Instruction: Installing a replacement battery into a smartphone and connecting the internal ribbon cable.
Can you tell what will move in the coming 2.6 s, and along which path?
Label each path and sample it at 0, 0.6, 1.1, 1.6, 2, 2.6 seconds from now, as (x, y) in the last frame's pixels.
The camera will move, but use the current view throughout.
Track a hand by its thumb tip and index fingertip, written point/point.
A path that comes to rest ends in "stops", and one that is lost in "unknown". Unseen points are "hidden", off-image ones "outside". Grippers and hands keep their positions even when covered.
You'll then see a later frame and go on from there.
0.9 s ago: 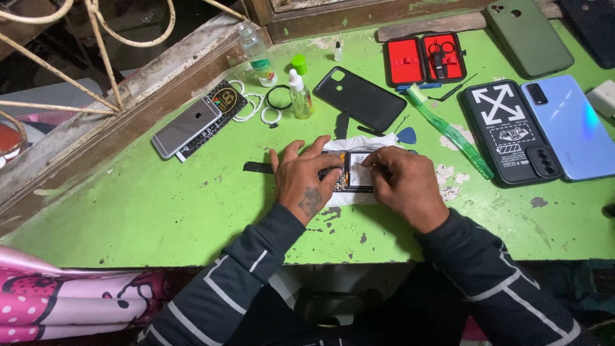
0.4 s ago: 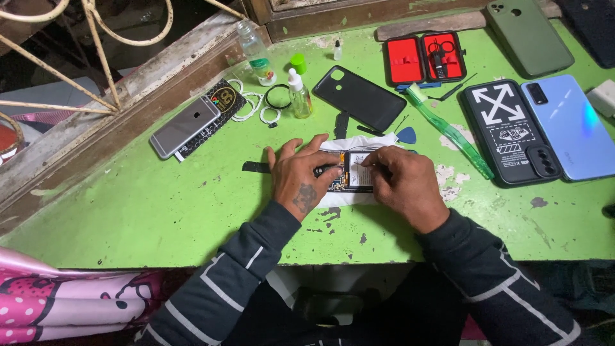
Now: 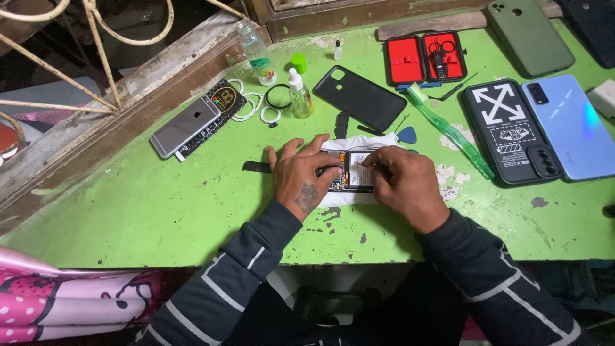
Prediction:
left hand: (337, 168)/(340, 161) (336, 172)/(338, 169) (335, 174)/(339, 168) (334, 183)/(337, 169) (333, 180)/(337, 167) (334, 171)/(338, 165)

